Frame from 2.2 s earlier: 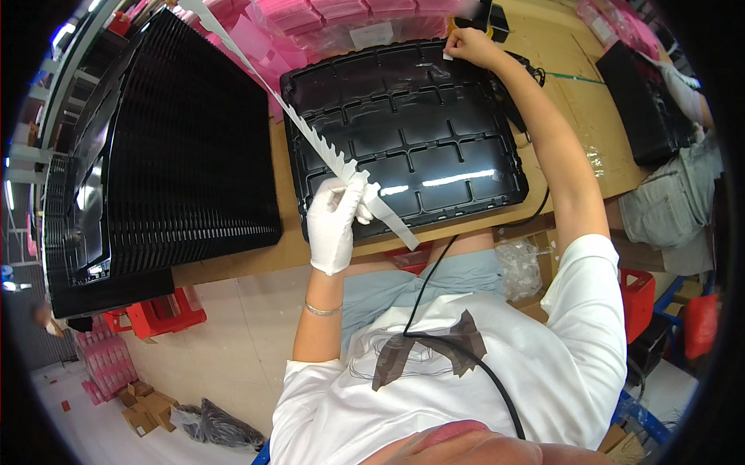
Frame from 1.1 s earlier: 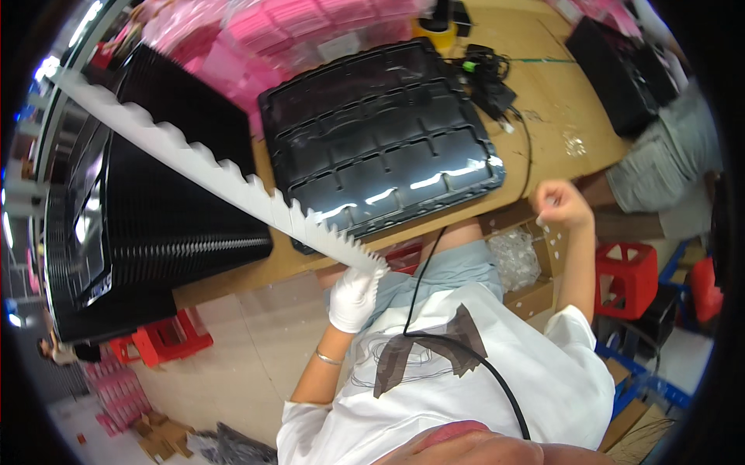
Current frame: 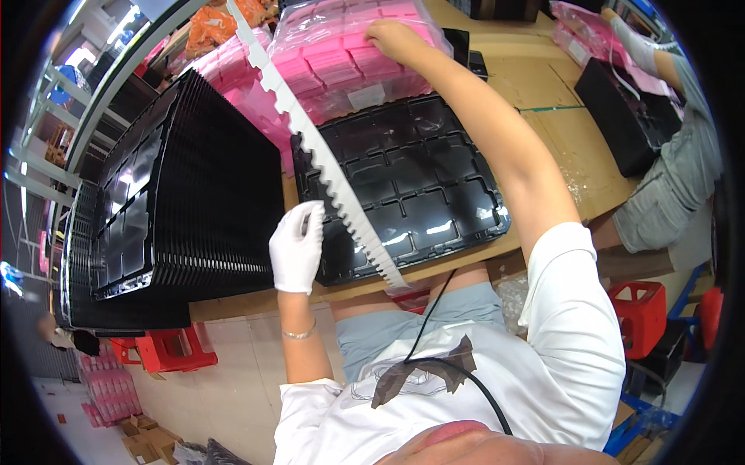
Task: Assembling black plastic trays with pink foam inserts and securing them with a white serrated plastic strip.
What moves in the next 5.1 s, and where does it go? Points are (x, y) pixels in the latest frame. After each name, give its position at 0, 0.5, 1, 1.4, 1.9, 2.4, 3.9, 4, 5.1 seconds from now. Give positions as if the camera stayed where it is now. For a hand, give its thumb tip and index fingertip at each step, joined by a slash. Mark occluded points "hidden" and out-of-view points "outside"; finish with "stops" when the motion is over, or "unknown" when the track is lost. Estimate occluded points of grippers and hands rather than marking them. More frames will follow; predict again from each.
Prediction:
pink foam insert: (355, 41) (337, 39) (334, 26) (331, 67) (341, 56) (364, 71) (387, 184) stops
left hand: (316, 215)/(315, 212) (345, 86)/(339, 85) (362, 57)/(359, 37) (353, 55)/(348, 42) (368, 70)/(362, 58) (316, 149)/(304, 140) (332, 250)/(305, 228) (333, 250)/(305, 228) (326, 188)/(310, 170)
right hand: (368, 43)/(365, 36) (361, 43)/(359, 38) (350, 10)/(350, 4) (379, 75)/(378, 69) (403, 40)/(405, 35) (420, 131)/(422, 119) (471, 203)/(478, 190) (471, 203)/(478, 190) (443, 138)/(438, 117)

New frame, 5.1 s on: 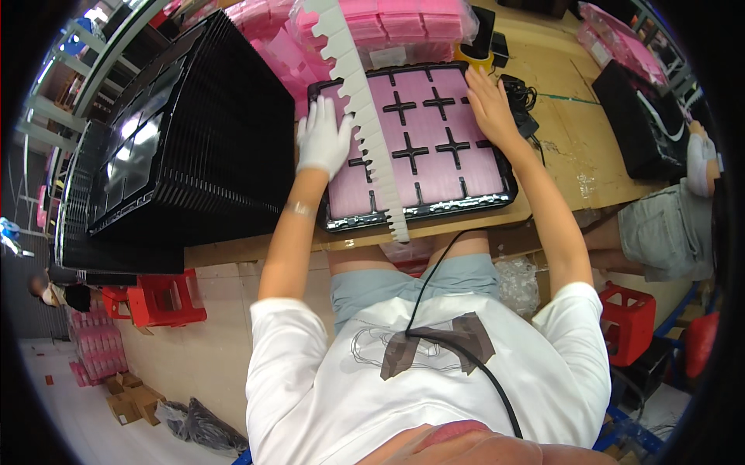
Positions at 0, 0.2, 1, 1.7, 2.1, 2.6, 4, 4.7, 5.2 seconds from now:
white serrated strip: (367, 121) (367, 121) (367, 121) (367, 121) (367, 121) (367, 121) (334, 177) (296, 184) (293, 184)
black plastic tray: (407, 139) (407, 139) (407, 139) (395, 113) hidden (125, 126) (123, 166) stops
pink foam insert: (409, 137) (409, 137) (409, 137) (396, 112) hidden hidden hidden hidden hidden
small white adhesive tab: hidden hidden hidden hidden hidden hidden hidden (355, 245) (343, 201)
left hand: (348, 131)/(334, 112) (360, 212)/(358, 189) (329, 211)/(319, 207) (292, 188)/(281, 181) unknown
right hand: (470, 101)/(467, 82) (495, 187)/(485, 166) (503, 181)/(501, 163) (537, 182)/(535, 163) (571, 219)/(561, 199) (555, 220)/(543, 199) (366, 241)/(369, 235) (362, 236)/(363, 231) (345, 197)/(347, 190)

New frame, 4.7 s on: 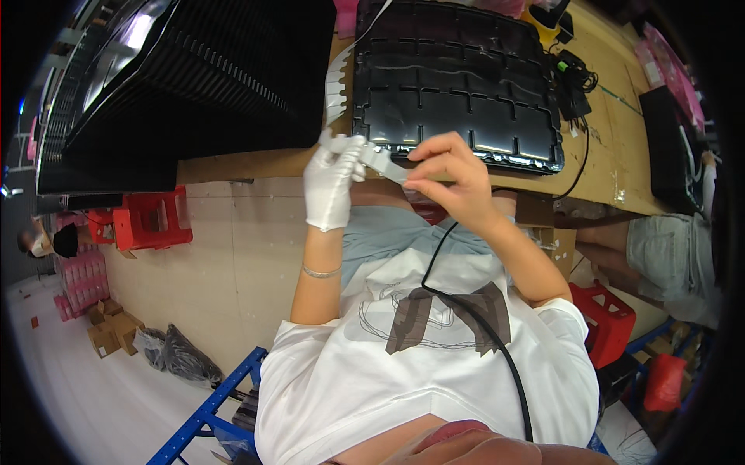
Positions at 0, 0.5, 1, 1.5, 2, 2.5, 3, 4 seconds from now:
white serrated strip: (336, 95) (322, 95) (328, 100) (325, 100) (324, 104) (328, 76) (354, 49) (351, 47)
small white adhesive tab: (402, 178) (382, 127) (379, 129) (381, 127) (379, 128) hidden hidden hidden
left hand: (364, 143)/(363, 143) (362, 141)/(363, 141) (366, 139)/(368, 137) (367, 139)/(368, 136) (363, 138)/(363, 136) (350, 116)/(352, 111) (385, 110)/(382, 103) (383, 107)/(381, 100)
right hand: (412, 169)/(414, 163) (384, 122)/(388, 115) (387, 125)/(390, 119) (381, 122)/(387, 115) (390, 131)/(391, 126) (384, 134)/(384, 129) (385, 15)/(388, 9) (384, 13)/(388, 8)

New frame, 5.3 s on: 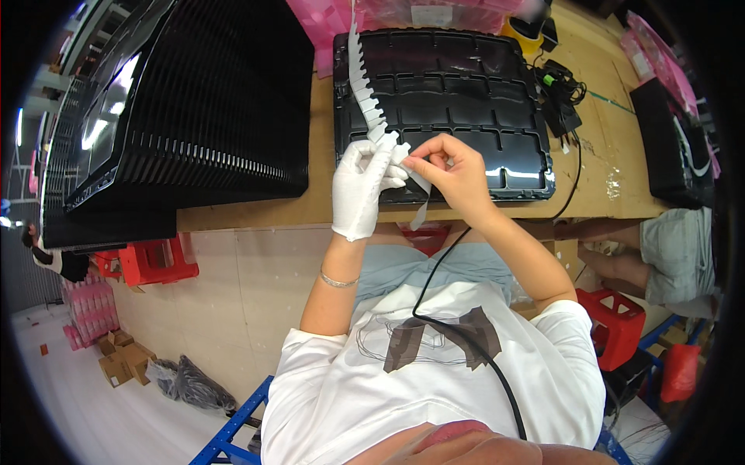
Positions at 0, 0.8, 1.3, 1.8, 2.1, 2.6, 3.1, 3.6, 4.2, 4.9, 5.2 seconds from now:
white serrated strip: (368, 105) (361, 98) (372, 96) (383, 104) (403, 113) (392, 109) (397, 110) (391, 117) (391, 80) stops
small white adhesive tab: (402, 160) (498, 54) (498, 53) (506, 110) hidden hidden hidden hidden hidden hidden hidden
small white adhesive tab: hidden hidden hidden hidden (448, 180) (522, 174) stops
left hand: (389, 148)/(387, 149) (393, 144)/(396, 147) (397, 146)/(396, 148) (414, 154)/(411, 152) (438, 168)/(437, 162) (435, 167)/(434, 164) (433, 166)/(430, 167) (430, 219)/(423, 217) (341, 125)/(337, 124) (408, 4)/(399, 2) outside
right hand: (408, 167)/(413, 161) (499, 52)/(504, 51) (498, 49)/(504, 49) (513, 102)/(504, 103) (455, 185)/(458, 181) (528, 173)/(532, 169) (524, 168)/(529, 164) (539, 258)/(543, 256) (626, 212)/(630, 210) outside outside

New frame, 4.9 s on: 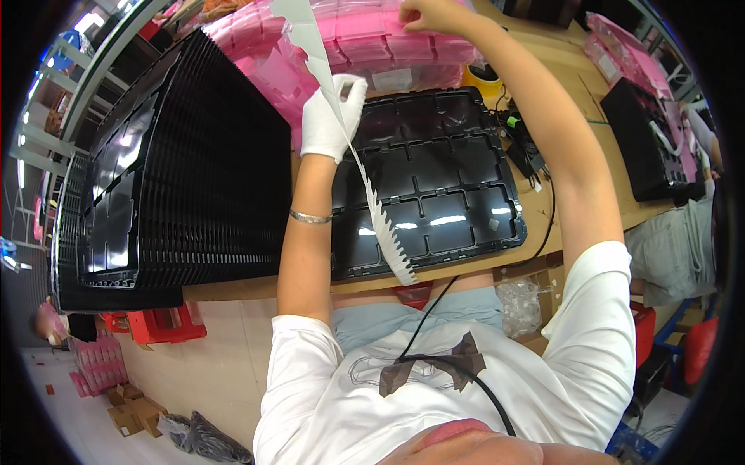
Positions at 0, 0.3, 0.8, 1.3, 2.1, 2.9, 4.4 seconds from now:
pink foam insert: (375, 26) (384, 18) (381, 47) (411, 72) (469, 142) (414, 177) (412, 179)
left hand: (363, 85)/(357, 82) (422, 41)/(418, 22) (395, 44)/(389, 31) (383, 50)/(380, 34) (387, 140)/(374, 134) (334, 248)/(316, 232) (343, 244)/(319, 223)
right hand: (406, 26)/(407, 20) outside (432, 102)/(426, 86) (494, 104)/(485, 101) (501, 199)/(504, 198) (483, 201)/(489, 186) (497, 209)/(506, 191)

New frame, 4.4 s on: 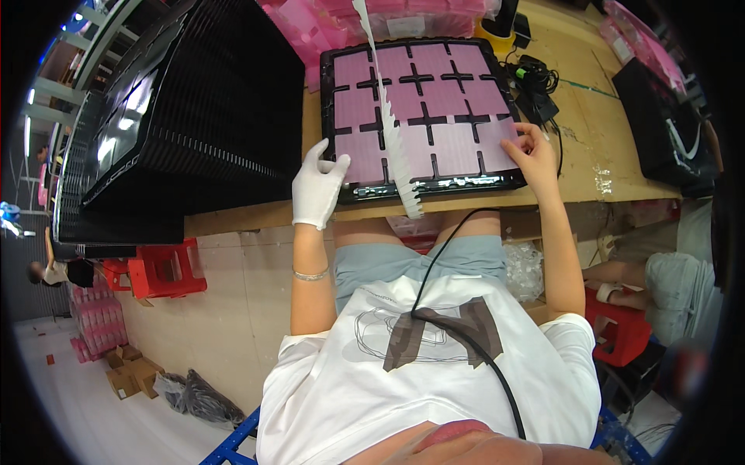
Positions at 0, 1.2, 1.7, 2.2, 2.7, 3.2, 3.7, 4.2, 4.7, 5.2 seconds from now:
black plastic tray: (420, 110) (420, 110) (420, 110) (420, 110) (420, 110) (420, 110) (420, 110) (420, 110) (422, 105) (112, 220)
pink foam insert: (420, 109) (421, 112) (416, 112) (410, 111) (423, 110) (423, 110) (423, 110) (423, 110) (422, 104) (109, 223)
left hand: (348, 161)/(325, 143) (352, 104)/(334, 91) (355, 126)/(345, 112) (360, 124)/(345, 107) (381, 79)/(363, 62) (367, 73)/(349, 63) (367, 191)/(359, 174) (358, 190)/(352, 177) (338, 155)/(341, 153) (89, 377)/(59, 375)
right hand: (503, 145)/(512, 130) (393, 74)/(385, 68) (366, 63)/(363, 49) (359, 49)/(364, 43) (472, 68)/(471, 52) (478, 65)/(482, 51) (513, 178)/(507, 159) (512, 169)/(507, 155) (518, 159)/(531, 138) (571, 187)/(571, 167)

